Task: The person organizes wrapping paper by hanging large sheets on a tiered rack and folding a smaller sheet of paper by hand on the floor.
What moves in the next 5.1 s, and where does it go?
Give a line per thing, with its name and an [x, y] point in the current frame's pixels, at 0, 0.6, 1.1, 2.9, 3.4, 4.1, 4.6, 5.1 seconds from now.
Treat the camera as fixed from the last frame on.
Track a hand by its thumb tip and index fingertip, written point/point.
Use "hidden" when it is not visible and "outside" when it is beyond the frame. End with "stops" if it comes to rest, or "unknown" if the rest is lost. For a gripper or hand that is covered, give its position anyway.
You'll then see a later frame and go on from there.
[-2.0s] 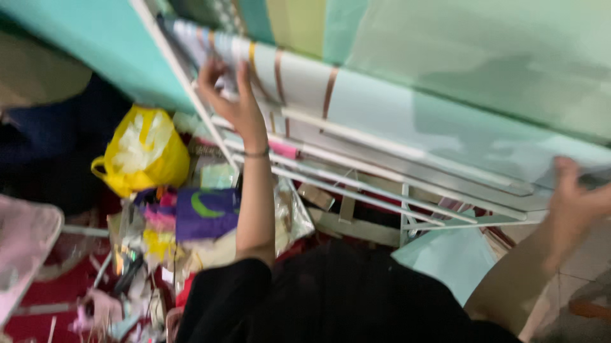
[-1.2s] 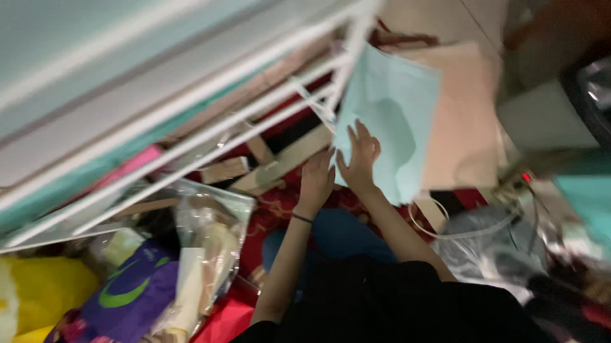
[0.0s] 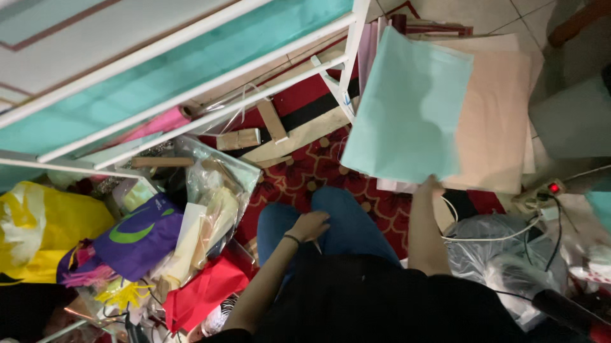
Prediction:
light blue wrapping paper sheet: [411, 110] [374, 186] [349, 183] [416, 182] [395, 181] [381, 202] [371, 216] [367, 218]
left hand: [340, 228]/[339, 220] [349, 170]/[359, 173] [345, 189]/[338, 188] [311, 195]/[302, 196] [320, 197]/[309, 192] [330, 201]/[323, 195] [338, 203]/[329, 192] [332, 204]/[328, 192]
right hand: [438, 165]/[437, 172] [365, 194]/[364, 186] [341, 220]/[342, 213] [556, 228]/[550, 208] [389, 217]/[398, 192] [333, 225]/[329, 204] [320, 224]/[313, 210] [321, 224]/[314, 209]

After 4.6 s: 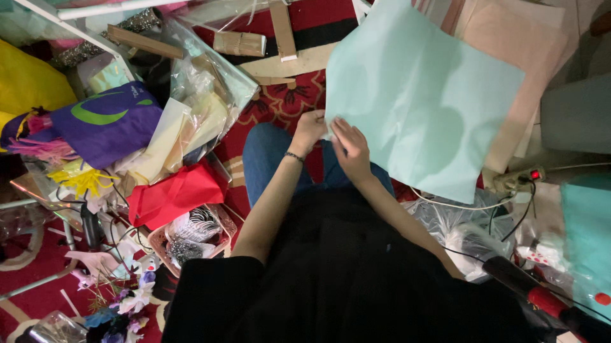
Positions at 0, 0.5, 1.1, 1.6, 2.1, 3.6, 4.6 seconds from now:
light blue wrapping paper sheet: [420, 103] [420, 101] [427, 97] [452, 98] [480, 91] [459, 74] [428, 61]
left hand: [352, 118]/[342, 108] [346, 117]/[342, 107] [343, 105]/[334, 96] [370, 103]/[386, 94] [436, 80]/[437, 76] [459, 92]/[461, 89] [406, 37]/[414, 40]
right hand: [327, 136]/[326, 116] [330, 135]/[327, 116] [347, 125]/[340, 108] [395, 111]/[401, 105] [437, 90]/[436, 94] [466, 106]/[487, 100] [441, 126]/[452, 128]

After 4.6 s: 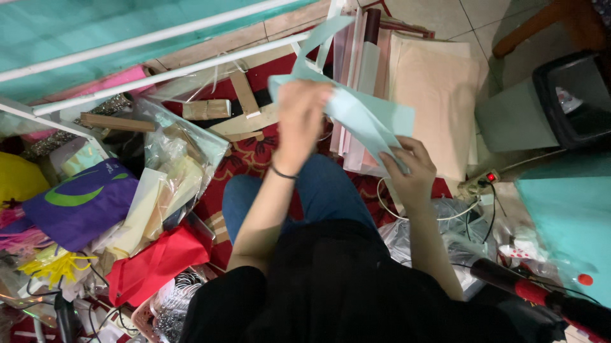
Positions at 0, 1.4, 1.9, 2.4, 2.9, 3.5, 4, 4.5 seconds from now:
light blue wrapping paper sheet: [355, 110] [293, 120] [302, 117] [301, 118] [343, 160] [311, 65] outside outside
left hand: [330, 96]/[337, 98] [88, 71]/[105, 73] [77, 63]/[89, 53] [71, 64]/[83, 53] [256, 90]/[277, 83] [164, 102]/[170, 96] unknown
right hand: [383, 157]/[392, 157] [414, 107]/[414, 108] [417, 95]/[416, 99] [414, 96]/[419, 97] [283, 91]/[300, 62] unknown

